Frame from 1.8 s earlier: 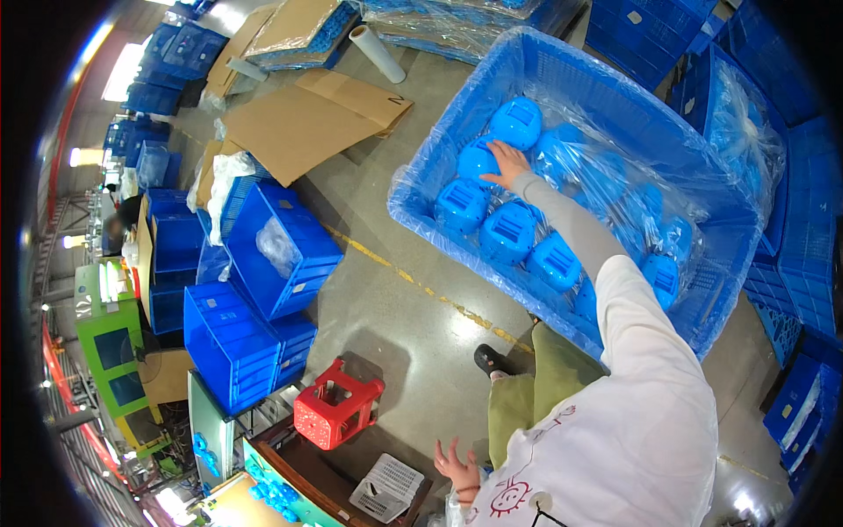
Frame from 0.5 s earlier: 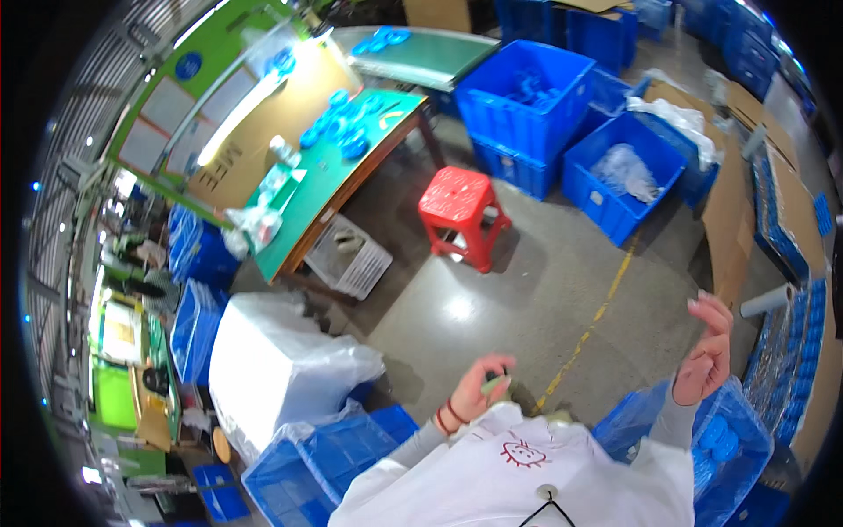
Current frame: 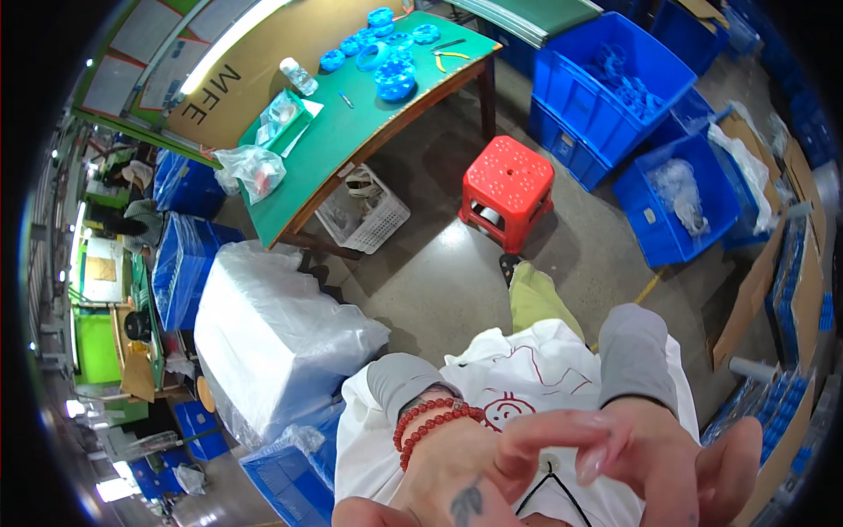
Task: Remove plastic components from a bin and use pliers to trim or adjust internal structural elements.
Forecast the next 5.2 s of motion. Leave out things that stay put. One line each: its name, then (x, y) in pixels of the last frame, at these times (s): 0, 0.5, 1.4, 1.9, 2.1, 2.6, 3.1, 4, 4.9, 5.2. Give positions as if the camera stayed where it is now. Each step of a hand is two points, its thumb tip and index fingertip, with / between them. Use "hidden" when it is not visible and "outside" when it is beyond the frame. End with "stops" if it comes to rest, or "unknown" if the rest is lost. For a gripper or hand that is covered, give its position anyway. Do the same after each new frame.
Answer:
stack of blue scalloped rings: (394, 80) (394, 80) (418, 85) (419, 83) (418, 84) (416, 84) (350, 79) (343, 65) stops
blue open shell half: (373, 57) (373, 57) (373, 57) (373, 57) (373, 57) (373, 57) (373, 57) (393, 66) (402, 33) (363, 106)
blue open shell half: hidden hidden hidden hidden hidden hidden hidden outside outside (345, 68)
left hand: outside (288, 108)/(288, 94) (401, 88)/(404, 93) (404, 87)/(405, 93) (403, 88)/(405, 94) (398, 84)/(406, 93) (333, 85)/(340, 92) (410, 72)/(400, 66) (364, 25)/(390, 29) (312, 97)/(344, 104)
right hand: outside (436, 28)/(430, 20) (437, 81)/(449, 85) (440, 80)/(451, 85) (439, 81)/(450, 87) (448, 77)/(443, 91) (357, 61)/(375, 76) outside (449, 1)/(441, 1) (392, 62)/(388, 66)

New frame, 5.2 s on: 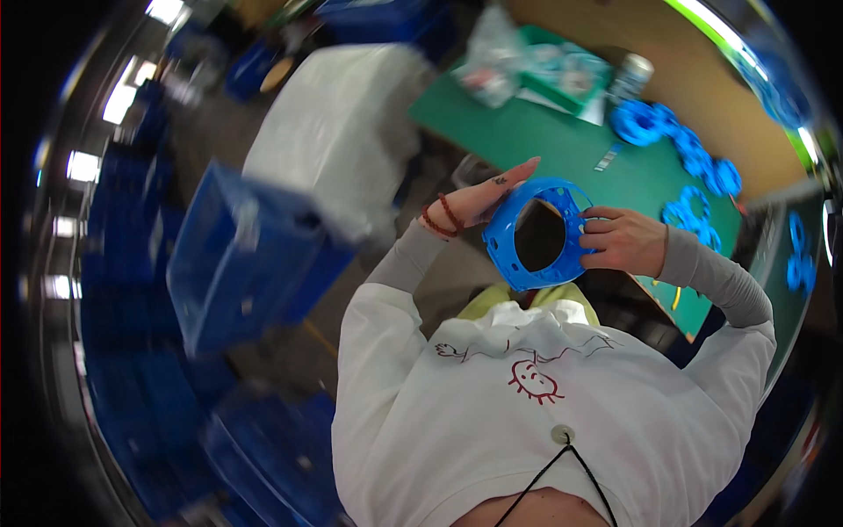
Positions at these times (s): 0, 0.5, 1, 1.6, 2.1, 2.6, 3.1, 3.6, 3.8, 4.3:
blue open shell half: (524, 240) (313, 243) (222, 265) (219, 267) (254, 300) (272, 311) (264, 310) (254, 309) hidden hidden
blue open shell half: (551, 231) (287, 240) (208, 268) (213, 273) (248, 298) (268, 309) (262, 308) (254, 307) hidden hidden
left hand: (519, 161)/(528, 204) (308, 255)/(300, 233) (225, 286)/(222, 284) (190, 293)/(193, 299) (201, 331)/(201, 330) (198, 336)/(202, 334) (197, 336)/(201, 335) (203, 339)/(207, 339) (213, 335)/(215, 339) (280, 257)/(283, 239)
right hand: (598, 267)/(589, 264) (345, 227)/(344, 172) (236, 268)/(235, 243) (218, 267)/(223, 260) (253, 296)/(260, 286) (273, 309)/(278, 294) (261, 307)/(260, 305) (253, 306)/(253, 298) (214, 296)/(215, 293) (240, 315)/(235, 301)

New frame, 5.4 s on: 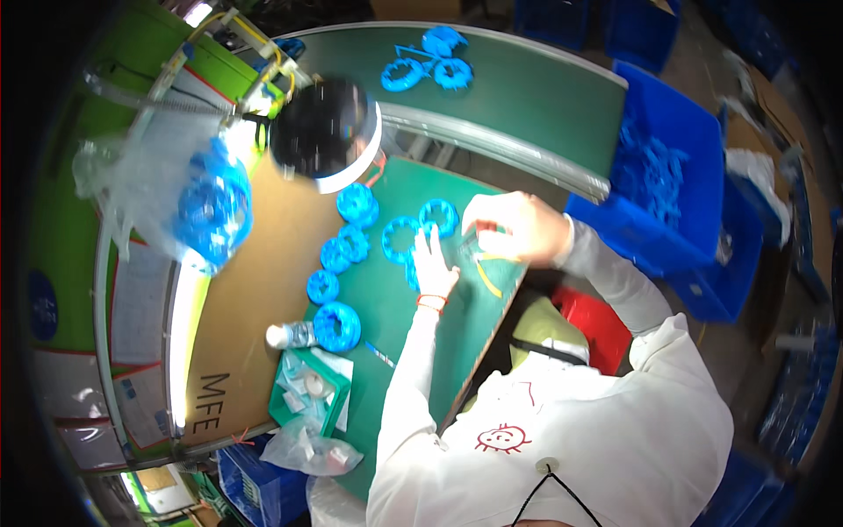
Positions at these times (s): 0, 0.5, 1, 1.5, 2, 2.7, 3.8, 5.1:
small blue pronged ring: (419, 270) (425, 193) (358, 252) (387, 308) (419, 281) (397, 336) (337, 320) (392, 292)
small blue pronged ring: (439, 217) (447, 202) (388, 241) (392, 303) (393, 335) (393, 335) (393, 335) (382, 335)
small blue pronged ring: (452, 74) (462, 74) (392, 223) (392, 299) (390, 332) (390, 332) (390, 332) (378, 331)
small blue pronged ring: (352, 244) (352, 244) (352, 244) (352, 244) (352, 244) (351, 247) (350, 288) (391, 287)
left hand: (456, 273)/(437, 230) (456, 221)/(440, 186) (370, 256)/(364, 236) (387, 326)/(378, 293) (423, 362)/(416, 363) (381, 354)/(394, 322) (334, 336)/(333, 314) (410, 329)/(373, 346)
right hand: (485, 236)/(472, 226) (465, 93)/(467, 79) (422, 233)/(413, 217) (411, 331)/(386, 270) (406, 324)/(390, 291) (361, 268)/(344, 247) (350, 317)/(342, 256) (406, 308)/(389, 267)

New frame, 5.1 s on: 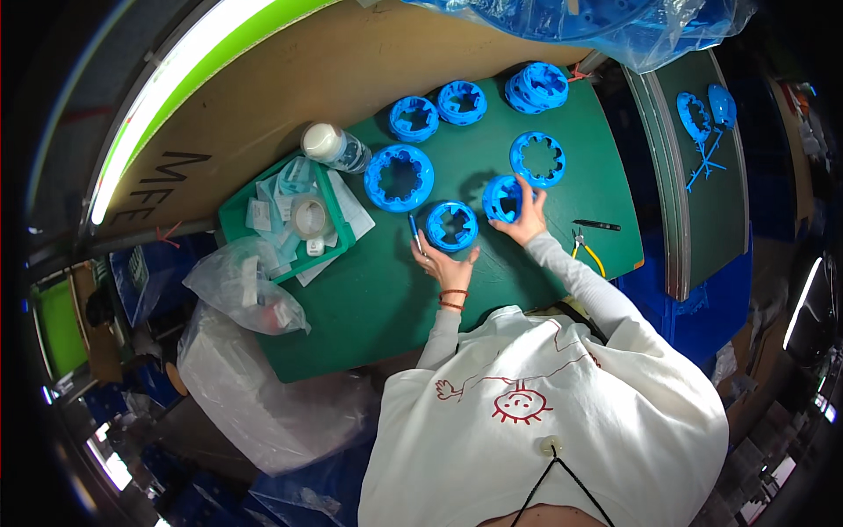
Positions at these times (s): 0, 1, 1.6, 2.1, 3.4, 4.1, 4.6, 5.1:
small blue pronged ring: (503, 203) hidden (499, 145) stops
small blue pronged ring: (450, 231) hidden (455, 165) stops
small blue pronged ring: (450, 224) hidden (458, 160) stops
small blue pronged ring: (503, 196) hidden (502, 139) stops
blue branched plastic sprue: (706, 159) (702, 160) (721, 203) (760, 154) hidden hidden hidden hidden
large blue scalloped ring: (693, 116) (693, 116) (694, 156) (575, 213) (512, 267) stops
blue domed plastic cover: (722, 107) (722, 107) (722, 107) (722, 107) (520, 306) (555, 336) (561, 347) (568, 360)
yellow-handled cutting pliers: (585, 252) (585, 252) (585, 252) (585, 252) (579, 240) (577, 363) (576, 364) (576, 355)
left hand: (477, 246)/(424, 229) (484, 204)/(463, 186) (669, 158)/(682, 151) (569, 244)/(569, 230) (500, 367)/(513, 335) (557, 405)/(544, 353) unknown
right hand: (493, 225)/(517, 175) (673, 166)/(687, 177) (699, 225)/(708, 223) (721, 149)/(743, 135) (588, 266)/(593, 243) (586, 372)/(587, 361) (587, 371)/(586, 363) (585, 361)/(590, 356)

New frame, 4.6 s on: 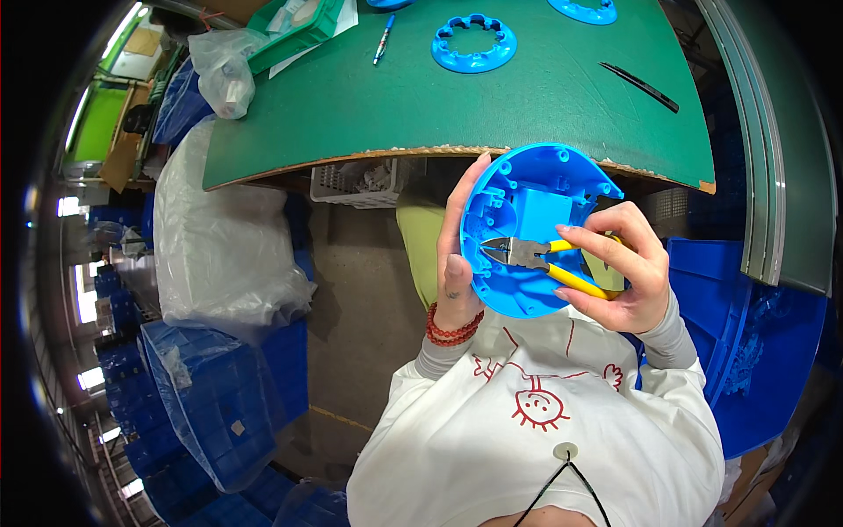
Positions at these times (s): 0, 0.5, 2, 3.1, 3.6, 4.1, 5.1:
large blue scalloped ring: (474, 43) (474, 43) (474, 43) (493, 68) (521, 140) (496, 191) (444, 204)
blue domed plastic cover: (529, 228) (525, 224) (495, 190) (305, 66) stops
yellow-handled cutting pliers: (547, 258) (552, 233) (534, 223) (590, 111) (667, 99) (593, 171) (583, 278)
right hand: (569, 290)/(570, 235) (571, 261)/(583, 209) (553, 257)/(564, 204) (581, 147)/(610, 96) (660, 140)/(632, 113) (581, 244)/(577, 178) (606, 313)/(607, 250)

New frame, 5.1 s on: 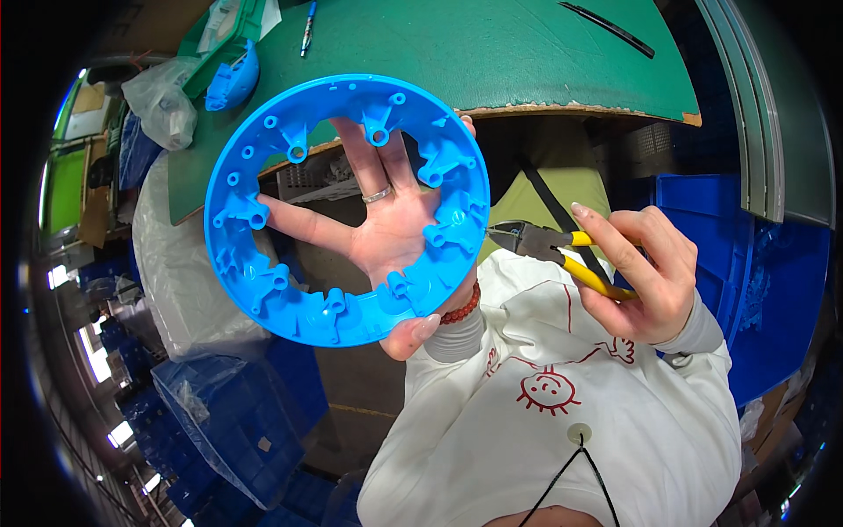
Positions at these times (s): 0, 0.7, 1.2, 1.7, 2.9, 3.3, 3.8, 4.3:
large blue scalloped ring: (346, 211) (385, 174) (388, 157) (356, 139) (427, 125) (438, 124) (442, 127) (441, 132)
yellow-handled cutting pliers: (560, 249) (557, 234) (537, 60) (553, 68) stops
black utility knife: (609, 29) (609, 29) (609, 29) (602, 54) (523, 208) (523, 200) (522, 196) (516, 196)
left hand: (427, 362)/(251, 208) (475, 314)/(273, 170) (409, 298)/(293, 147) (453, 249)/(318, 117) (480, 271)/(303, 129) (494, 289)/(305, 132) (489, 263)/(308, 127) (495, 228)/(318, 115)
right hand: (596, 282)/(584, 212) (594, 266)/(580, 200) (544, 71)/(561, 39) (598, 68)/(599, 41) (528, 221)/(535, 190) (533, 206)/(547, 199) stops

